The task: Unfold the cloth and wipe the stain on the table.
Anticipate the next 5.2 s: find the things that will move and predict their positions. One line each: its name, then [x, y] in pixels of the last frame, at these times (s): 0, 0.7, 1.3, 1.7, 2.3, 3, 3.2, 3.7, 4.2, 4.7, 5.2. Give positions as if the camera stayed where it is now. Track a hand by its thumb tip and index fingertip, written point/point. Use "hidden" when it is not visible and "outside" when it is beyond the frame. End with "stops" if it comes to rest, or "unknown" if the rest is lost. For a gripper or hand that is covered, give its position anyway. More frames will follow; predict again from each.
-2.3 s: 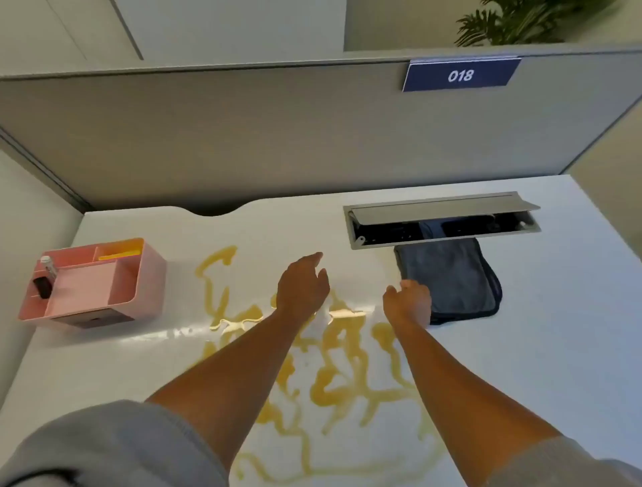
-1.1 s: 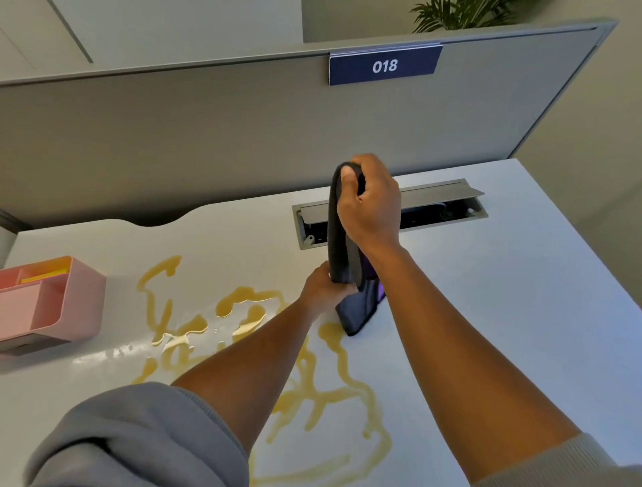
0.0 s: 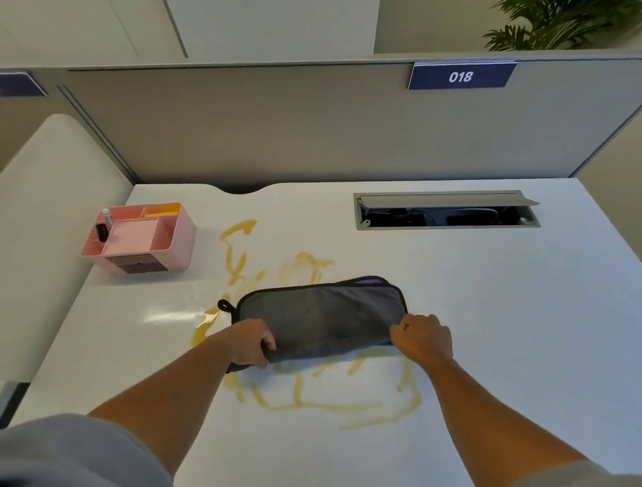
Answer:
dark gray cloth with black trim: [319, 319] [320, 339] [287, 324] [244, 319] [263, 320] [252, 322] [262, 342] [335, 360] [355, 328] [386, 332] [362, 389]
left hand: [264, 367]/[271, 359] [171, 377]/[162, 364] [155, 366]/[148, 348] [153, 365]/[144, 349] [154, 367]/[144, 349] [160, 365]/[147, 348] [160, 364]/[147, 349] [162, 365]/[147, 350] [198, 329]/[185, 315] [203, 328]/[189, 313] [204, 328]/[189, 315]
right hand: [401, 330]/[404, 338] [314, 332]/[328, 316] [243, 318]/[272, 293] [176, 335]/[192, 307] [228, 330]/[240, 307] [201, 346]/[209, 320] [212, 372]/[220, 342] [294, 361]/[317, 340] [303, 315]/[324, 296] [344, 314]/[378, 301] [311, 354]/[348, 343]

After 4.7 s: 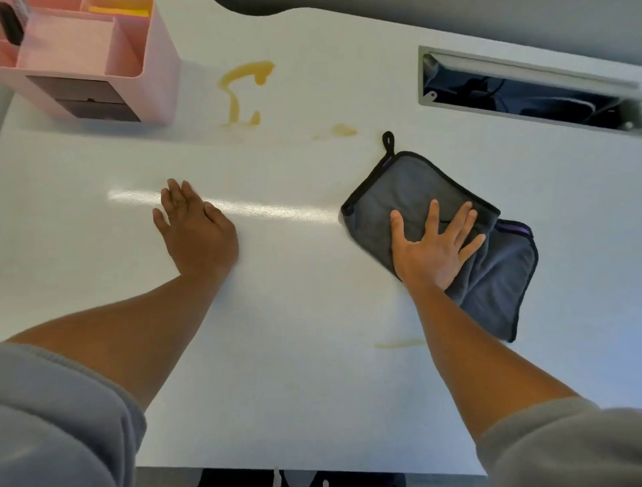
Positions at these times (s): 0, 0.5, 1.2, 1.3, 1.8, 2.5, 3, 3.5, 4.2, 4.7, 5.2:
dark gray cloth with black trim: [446, 243] [412, 306] [354, 226] [347, 214] [314, 133] [280, 49] [367, 52] [322, 64] [339, 55] [337, 59] [270, 57]
left hand: [203, 208]/[179, 186] [205, 209]/[180, 188] [186, 176]/[167, 157] [177, 159]/[158, 142] [176, 148]/[151, 129] stops
right hand: [398, 213]/[438, 203] [351, 259]/[394, 250] [274, 200]/[319, 175] [267, 188]/[310, 163] [233, 116]/[271, 92] [210, 51]/[226, 25] [323, 37]/[348, 24] [247, 49]/[275, 32] [311, 20]/[332, 18] [296, 28]/[343, 28] [222, 46]/[258, 30]

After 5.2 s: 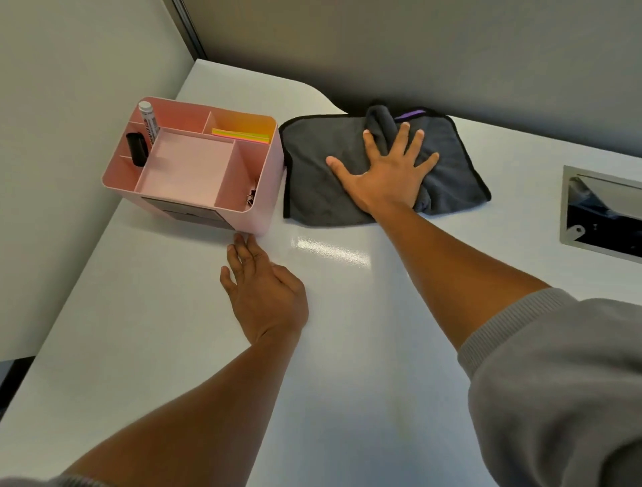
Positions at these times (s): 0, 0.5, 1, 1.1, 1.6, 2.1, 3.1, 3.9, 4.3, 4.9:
dark gray cloth with black trim: [381, 168] [450, 163] [378, 167] [404, 167] [469, 174] [368, 206] [420, 368] [358, 329] [257, 321] [279, 314]
left hand: [269, 267]/[244, 238] [269, 269]/[244, 238] [269, 266]/[244, 237] [268, 266]/[243, 238] [270, 269]/[242, 239] [270, 267]/[244, 238] [266, 271]/[243, 241] [140, 329]/[131, 297] [116, 361]/[104, 326] [114, 360]/[104, 323]
right hand: [333, 159]/[371, 135] [408, 146]/[446, 133] [332, 161]/[362, 140] [362, 158]/[388, 140] [432, 160]/[444, 142] [312, 208]/[334, 178] [364, 360]/[397, 322] [290, 320]/[333, 280] [182, 312]/[234, 277] [226, 307]/[259, 277]

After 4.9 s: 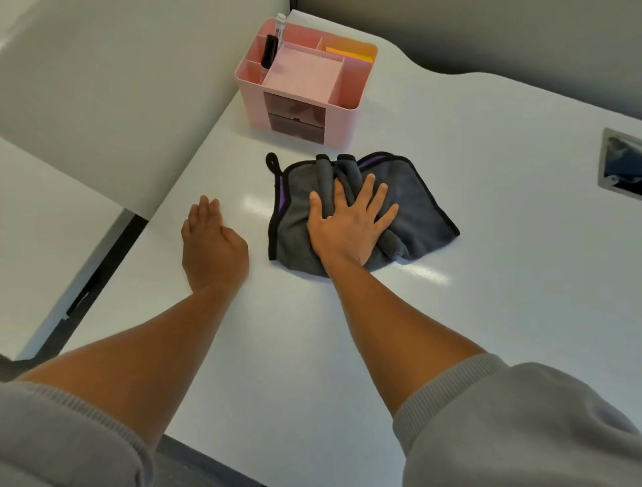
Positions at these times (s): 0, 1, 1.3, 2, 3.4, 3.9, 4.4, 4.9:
dark gray cloth with black trim: [356, 213] [550, 333] [569, 291] [481, 383] [604, 437] [630, 351] outside [583, 151]
left hand: [218, 228]/[210, 200] [353, 235]/[348, 207] [354, 237]/[349, 211] [357, 239]/[350, 208] [391, 235]/[381, 205] [449, 218]/[441, 192] [451, 218]/[443, 191] [452, 217]/[444, 187]
right hand: [318, 196]/[340, 184] [486, 290]/[508, 285] [517, 251]/[542, 248] [397, 339]/[420, 325] [494, 356]/[517, 349] [514, 298]/[533, 295] [543, 215]/[559, 214] [490, 160]/[502, 143]

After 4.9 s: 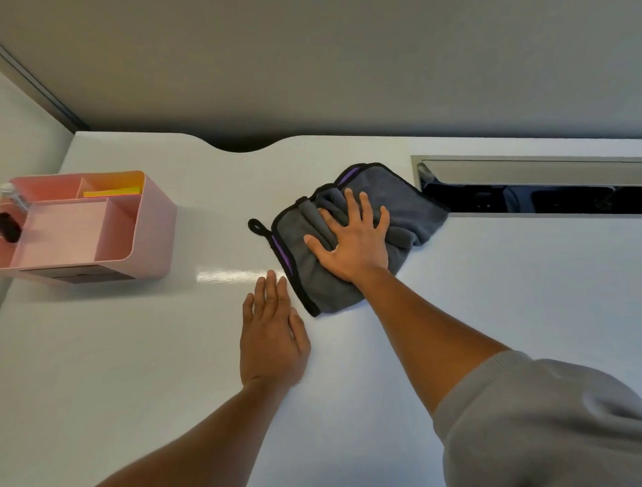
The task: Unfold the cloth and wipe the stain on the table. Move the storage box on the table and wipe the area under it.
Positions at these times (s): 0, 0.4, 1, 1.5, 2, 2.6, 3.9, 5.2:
dark gray cloth with black trim: [353, 235] [368, 274] [390, 368] [379, 347] [379, 347] [379, 347] [379, 347] [385, 368]
pink storage box: [85, 227] [85, 227] [85, 227] [85, 227] [88, 230] [112, 218] [360, 165] [372, 160]
left hand: [290, 311]/[278, 278] [290, 311]/[278, 279] [260, 294]/[266, 281] [70, 224]/[86, 217] outside outside [296, 163]/[301, 175] [231, 331]/[224, 300]
right hand: [310, 234]/[324, 205] [325, 265]/[338, 243] [336, 320]/[354, 315] [201, 260]/[224, 246] [115, 224]/[148, 232] [145, 224]/[161, 231] [414, 175]/[415, 184] [363, 334]/[403, 315]

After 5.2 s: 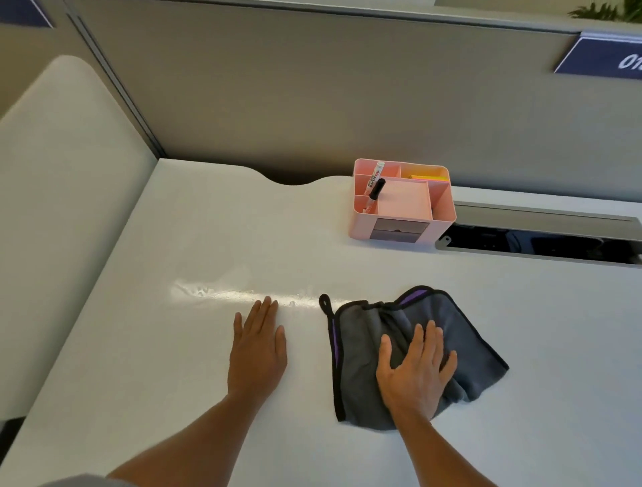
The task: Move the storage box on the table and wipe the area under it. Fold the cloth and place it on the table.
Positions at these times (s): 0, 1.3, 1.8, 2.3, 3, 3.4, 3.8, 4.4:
dark gray cloth with black trim: [411, 356] [215, 265] [110, 384] [234, 254] [314, 347] [369, 390] [422, 391] [443, 384]
left hand: [278, 327]/[273, 302] [273, 336]/[253, 310] unknown
right hand: [387, 339]/[419, 329] [183, 286]/[200, 246] [108, 438]/[82, 396] [213, 256]/[227, 226] [292, 327]/[320, 297] [339, 356]/[371, 326] [391, 348]/[403, 319] [473, 344]/[484, 342]

